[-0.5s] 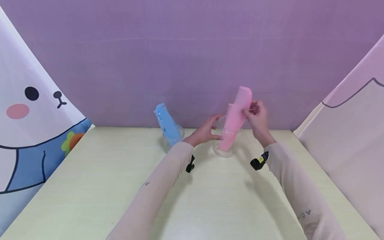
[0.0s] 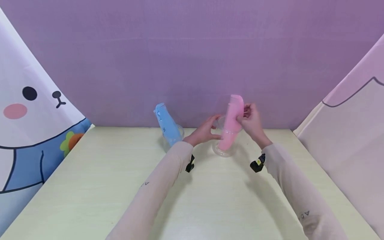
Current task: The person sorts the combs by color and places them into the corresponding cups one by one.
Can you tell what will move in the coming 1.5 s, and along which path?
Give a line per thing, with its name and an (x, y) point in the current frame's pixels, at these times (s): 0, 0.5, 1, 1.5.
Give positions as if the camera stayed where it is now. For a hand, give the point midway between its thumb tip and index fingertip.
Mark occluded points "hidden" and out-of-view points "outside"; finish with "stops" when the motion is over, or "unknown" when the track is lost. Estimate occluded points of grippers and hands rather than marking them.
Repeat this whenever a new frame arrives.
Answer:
pink comb: (234, 118) (230, 123) (229, 126) (228, 129)
right hand: (239, 113) (234, 114) (232, 116) (232, 118)

